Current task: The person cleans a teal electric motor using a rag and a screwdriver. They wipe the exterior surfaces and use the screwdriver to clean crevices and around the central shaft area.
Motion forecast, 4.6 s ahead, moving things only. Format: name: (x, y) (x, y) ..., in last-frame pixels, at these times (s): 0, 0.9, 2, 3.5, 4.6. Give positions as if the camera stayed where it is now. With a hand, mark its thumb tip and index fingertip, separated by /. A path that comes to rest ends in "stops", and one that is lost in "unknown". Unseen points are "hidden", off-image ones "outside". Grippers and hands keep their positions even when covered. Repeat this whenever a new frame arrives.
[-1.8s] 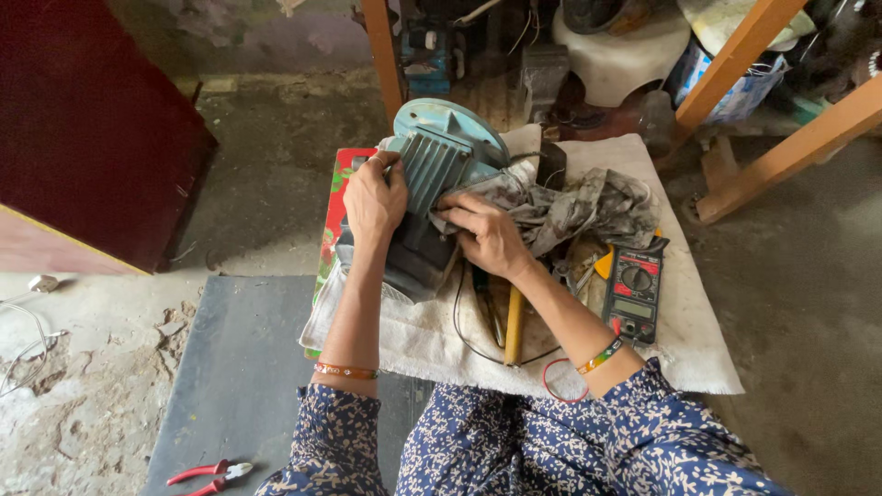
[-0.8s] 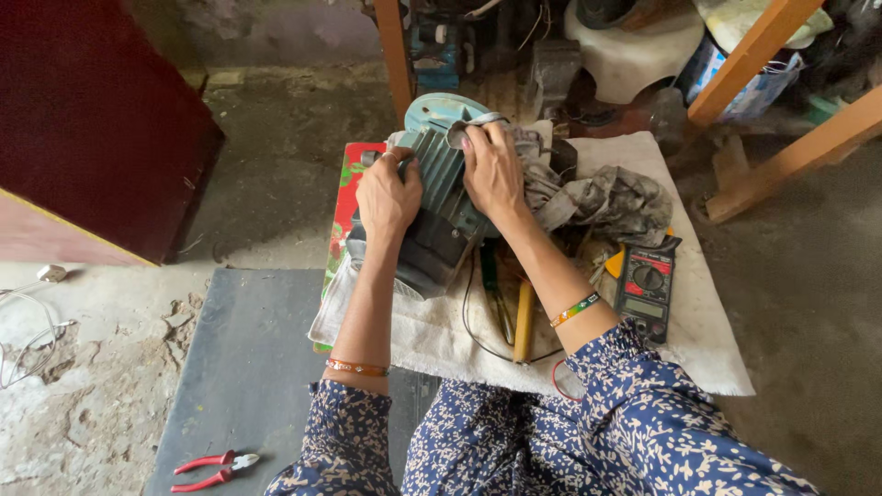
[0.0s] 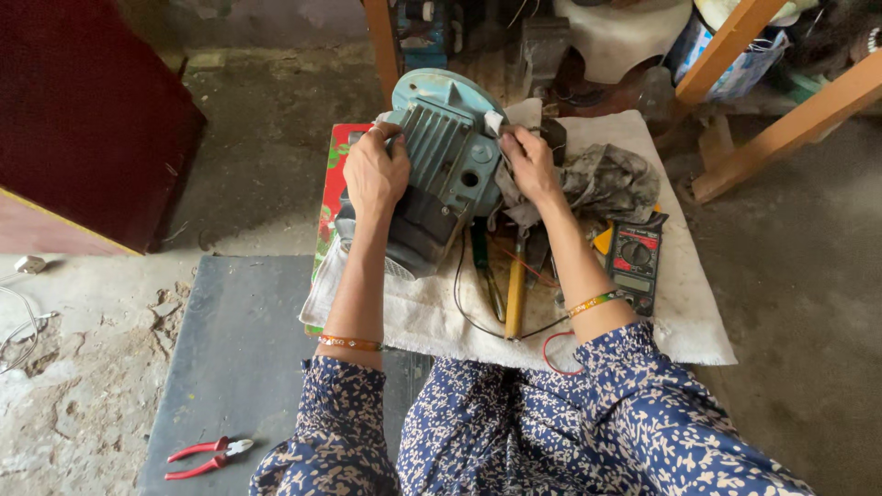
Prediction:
right hand: (506, 137)/(504, 130) (469, 201)/(466, 176) (473, 189)/(466, 176) (470, 207)/(466, 192) (463, 198)/(460, 187)

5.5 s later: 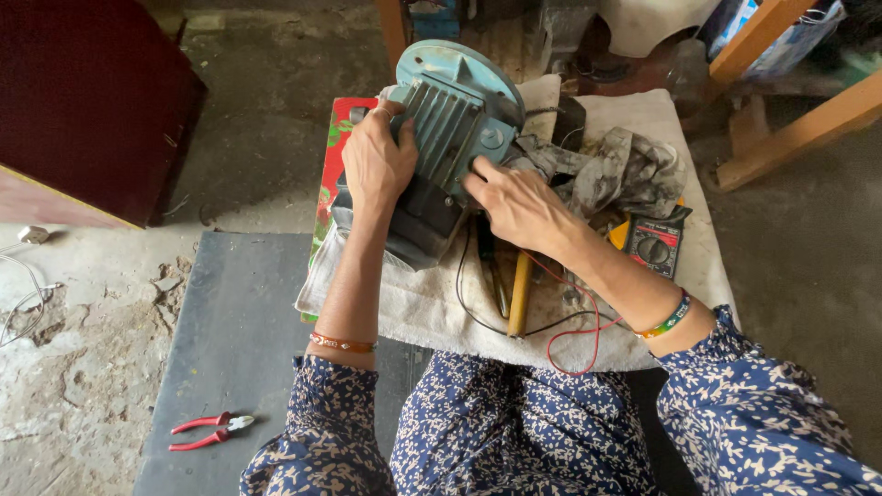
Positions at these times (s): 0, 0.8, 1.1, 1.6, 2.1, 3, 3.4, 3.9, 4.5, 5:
dirty grey rag: (593, 171) (590, 179) (595, 175) (591, 180) (596, 179) (614, 180) (592, 178) stops
left hand: (407, 121)/(397, 110) (406, 123)/(399, 112) (407, 124)/(398, 110) (406, 123)/(397, 110) (404, 121)/(398, 108) (408, 120)/(398, 109) (445, 116)/(401, 80) (453, 94)/(400, 96) stops
right hand: (492, 196)/(479, 188) (453, 181)/(438, 177) (471, 183)/(441, 179) (491, 121)/(467, 120) (473, 180)/(453, 175) (529, 125)/(512, 108) (500, 186)/(471, 162) (507, 205)/(486, 188) (479, 217)/(459, 195) (484, 217)/(478, 205)

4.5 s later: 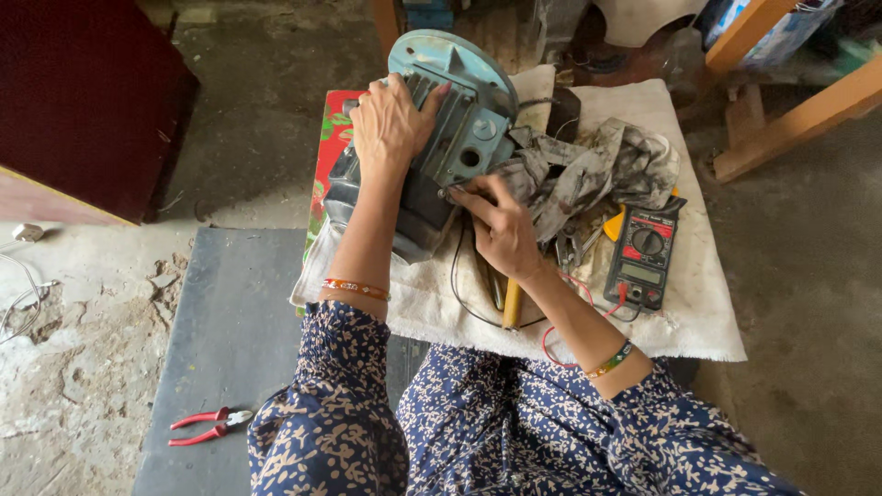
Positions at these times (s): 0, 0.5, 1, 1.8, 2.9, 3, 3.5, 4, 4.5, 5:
dirty grey rag: (586, 169) (585, 170) (578, 176) (567, 186) (567, 189) (571, 185) (580, 188) (597, 176) stops
right hand: (473, 210)/(454, 187) (479, 210)/(472, 197) (441, 203)/(432, 195) (420, 203)/(418, 181) (398, 295)/(417, 215) (395, 265)/(412, 187) (456, 250)/(464, 213) (518, 137)/(534, 109) (499, 179)/(514, 141) (493, 203)/(508, 157)

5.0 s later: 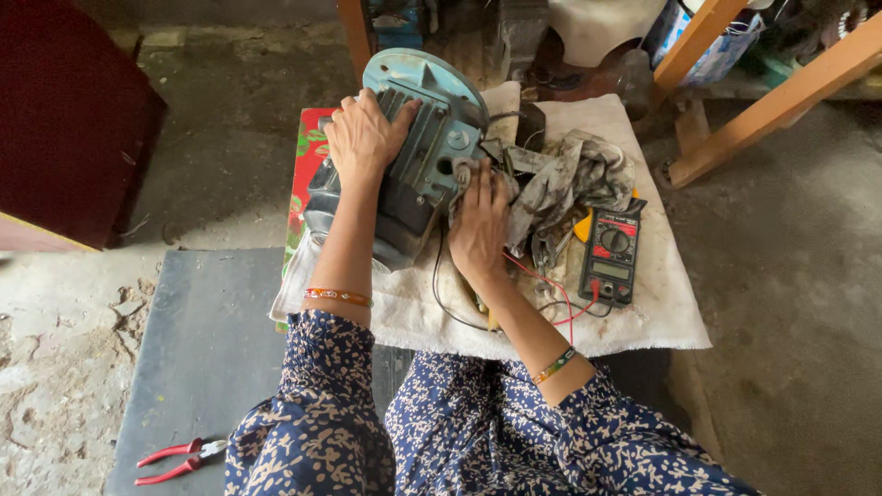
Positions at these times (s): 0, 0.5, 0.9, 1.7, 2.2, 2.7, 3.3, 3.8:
dirty grey rag: (558, 180) (537, 171) (557, 178) (561, 180) (555, 184) (550, 193) (542, 197) (543, 189)
right hand: (470, 211)/(480, 167) (560, 146)/(571, 134) (491, 155)/(486, 151) (493, 146)/(489, 149) (492, 174)/(479, 176) (496, 186)/(499, 178) (449, 249)/(457, 216) (461, 224)/(467, 197)

